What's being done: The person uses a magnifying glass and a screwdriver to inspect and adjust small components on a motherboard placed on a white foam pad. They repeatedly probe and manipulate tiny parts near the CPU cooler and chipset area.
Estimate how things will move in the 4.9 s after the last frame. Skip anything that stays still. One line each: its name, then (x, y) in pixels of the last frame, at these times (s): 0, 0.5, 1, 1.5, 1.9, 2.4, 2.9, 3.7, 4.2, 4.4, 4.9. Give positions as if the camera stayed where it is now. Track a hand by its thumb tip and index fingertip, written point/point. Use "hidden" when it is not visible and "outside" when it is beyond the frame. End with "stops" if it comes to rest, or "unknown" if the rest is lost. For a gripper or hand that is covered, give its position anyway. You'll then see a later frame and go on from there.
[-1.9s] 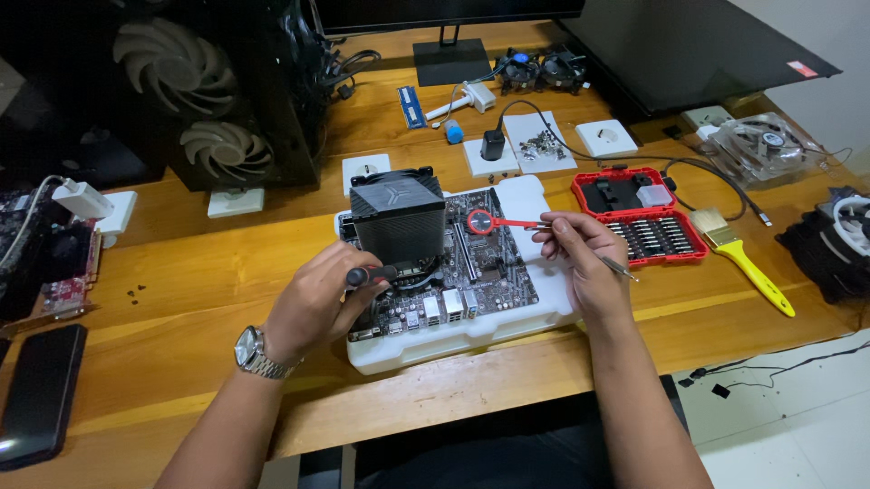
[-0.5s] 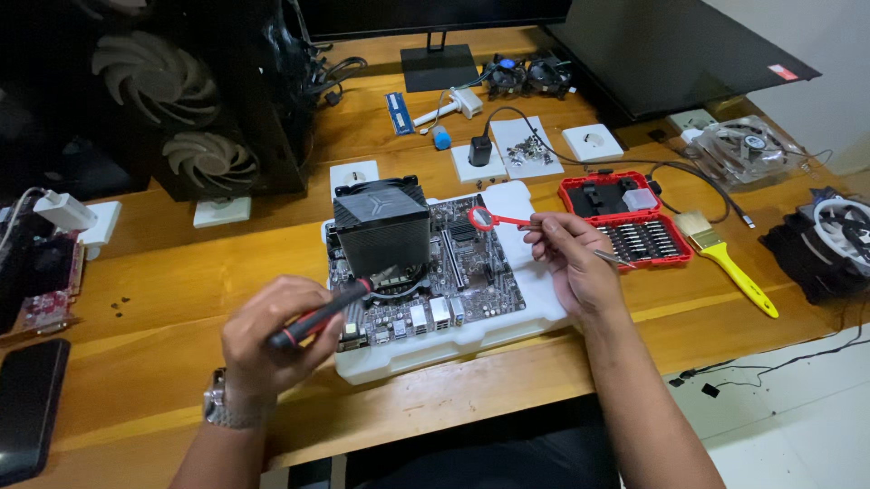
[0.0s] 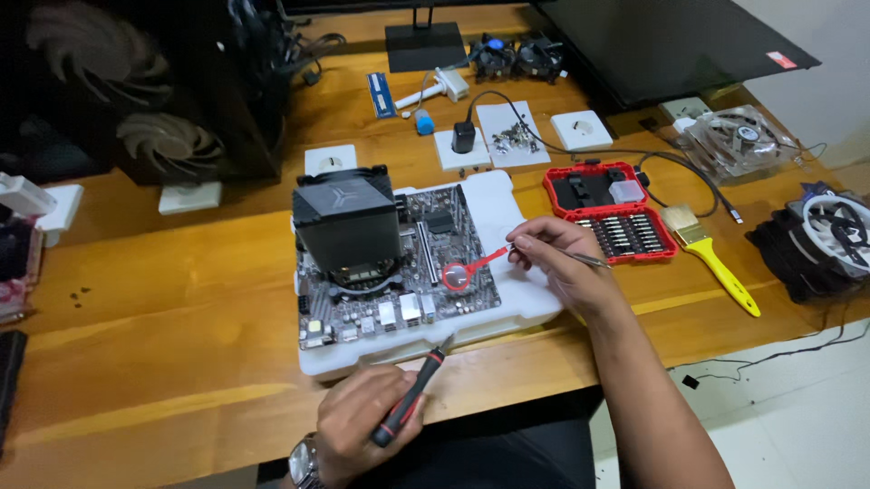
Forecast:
black and red screwdriver: (411, 398) (349, 343) (377, 327) (392, 280) stops
red magnifying glass with tweezers: (478, 264) (465, 251) (461, 266) stops
thin metal probe tool: (574, 255) (549, 212) (531, 219) (526, 223) (523, 225) (525, 229) (528, 238) stops
left hand: (425, 400)/(411, 377) (370, 350)/(347, 332) (393, 333)/(382, 328) (406, 292)/(403, 276) (404, 295)/(403, 279) (401, 291)/(401, 275) stops
right hand: (520, 243)/(512, 236) (499, 217)/(494, 212) (478, 214)/(468, 222) (473, 214)/(464, 227) (470, 217)/(465, 232) (473, 216)/(466, 232) (478, 217)/(469, 232) stops

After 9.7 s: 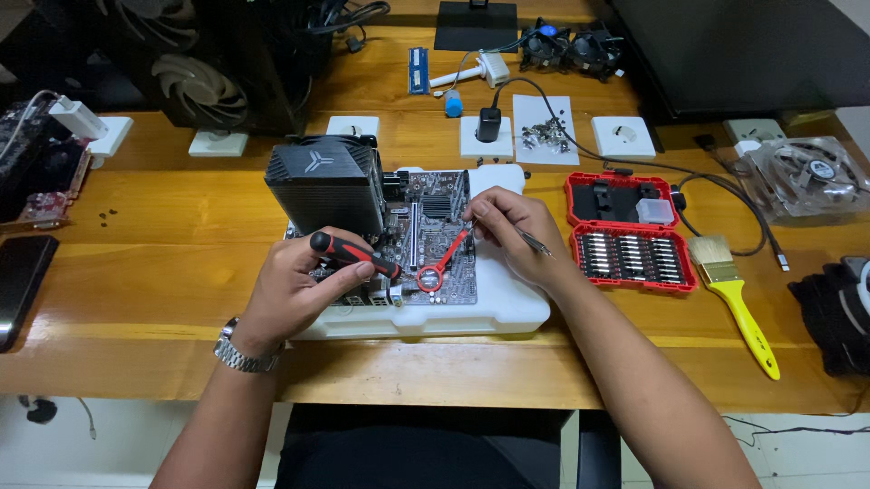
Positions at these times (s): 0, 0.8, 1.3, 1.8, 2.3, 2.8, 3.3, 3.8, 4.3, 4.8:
red magnifying glass with tweezers: (447, 255) (457, 257) (461, 256) (467, 257) (469, 260) (470, 254) (474, 250) (471, 251) (468, 256) (463, 259)
thin metal probe tool: (523, 236) (533, 238) (537, 238) (541, 234) (540, 236) (537, 230) (541, 228) (540, 229) (534, 237) (533, 235)
right hand: (476, 199)/(467, 220) (487, 197)/(475, 218) (490, 196)/(479, 218) (495, 194)/(483, 217) (490, 197)/(481, 223) (495, 190)/(483, 215) (500, 189)/(489, 216) (496, 189)/(485, 214) (478, 205)/(476, 222) (479, 206)/(476, 226)

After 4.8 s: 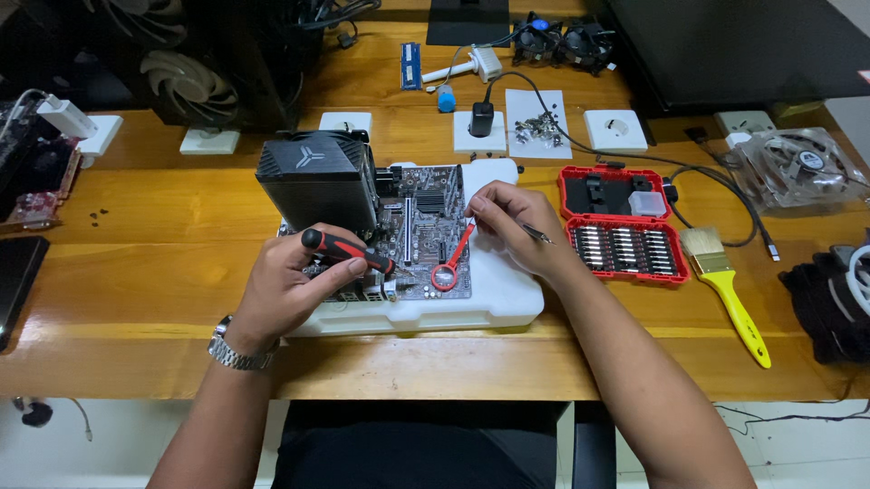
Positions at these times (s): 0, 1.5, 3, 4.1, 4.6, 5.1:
red magnifying glass with tweezers: (457, 253) (453, 254) (489, 247) stops
thin metal probe tool: (526, 228) (525, 230) (529, 212) (524, 159) (532, 165) (517, 170)
right hand: (472, 200)/(470, 220) (473, 198)/(467, 218) (491, 191)/(492, 187) (500, 186)/(505, 143) (529, 166)/(515, 147) (535, 152)/(508, 153)

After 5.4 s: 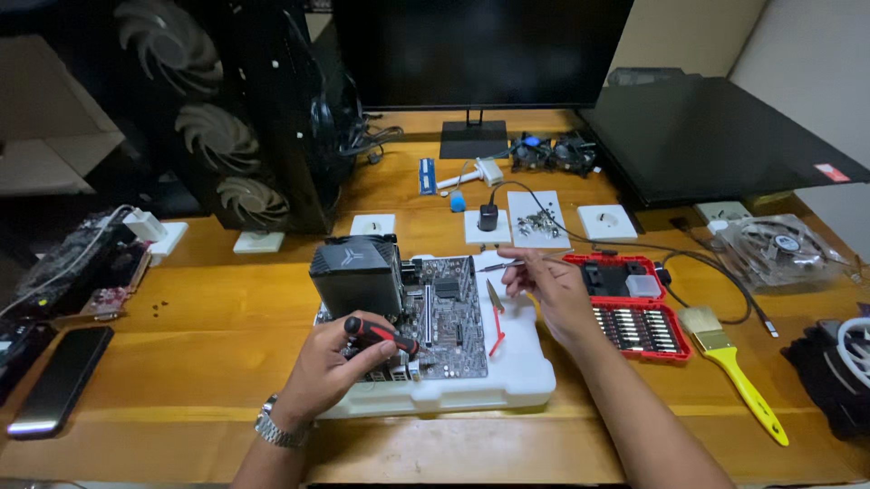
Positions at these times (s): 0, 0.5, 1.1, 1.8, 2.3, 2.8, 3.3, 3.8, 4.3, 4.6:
black and red screwdriver: (382, 336) (386, 333) (331, 333) (271, 338) (270, 366) (263, 398) (367, 429) (396, 426) (391, 419) (400, 414)
thin metal probe tool: (518, 262) (520, 265) (537, 260) (522, 234) (531, 253) (540, 269) (518, 302) (503, 321) (502, 330) (496, 340)
white foam pad: (438, 361) (438, 361) (438, 361) (436, 360) (439, 379) (444, 401) stops
motherboard with tower CPU cooler: (402, 316) (402, 316) (402, 316) (402, 318) (401, 338) (403, 360) stops
left hand: (389, 345)/(392, 343) (392, 342)/(392, 342) (330, 344)/(326, 327) (253, 347)/(269, 343) (255, 373)/(266, 365) (253, 406)/(261, 391) (381, 444)/(373, 419) (409, 436)/(400, 412) (401, 429)/(398, 407) (412, 423)/(410, 405)
right hand: (528, 254)/(500, 253) (511, 269)/(506, 268) (534, 252)/(510, 256) (524, 228)/(501, 219) (537, 249)/(510, 240) (548, 265)/(518, 258) (525, 292)/(504, 304) (516, 309)/(510, 311) (516, 310)/(508, 317) (508, 316)/(502, 325)

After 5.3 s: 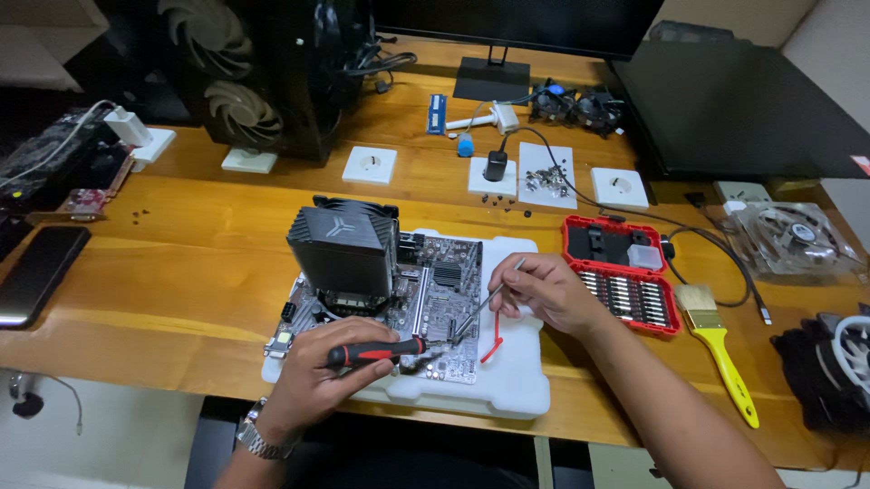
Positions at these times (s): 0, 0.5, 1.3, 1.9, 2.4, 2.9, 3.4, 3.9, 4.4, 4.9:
thin metal probe tool: (487, 300) (488, 300) (488, 305) (490, 304) (504, 287) (532, 303) (500, 329) stops
right hand: (506, 278)/(491, 289) (505, 278)/(491, 288) (505, 283)/(489, 292) (509, 279)/(493, 291) (518, 272)/(507, 277) (539, 285)/(507, 293) (497, 341)/(488, 334) (492, 330)/(487, 329) stops

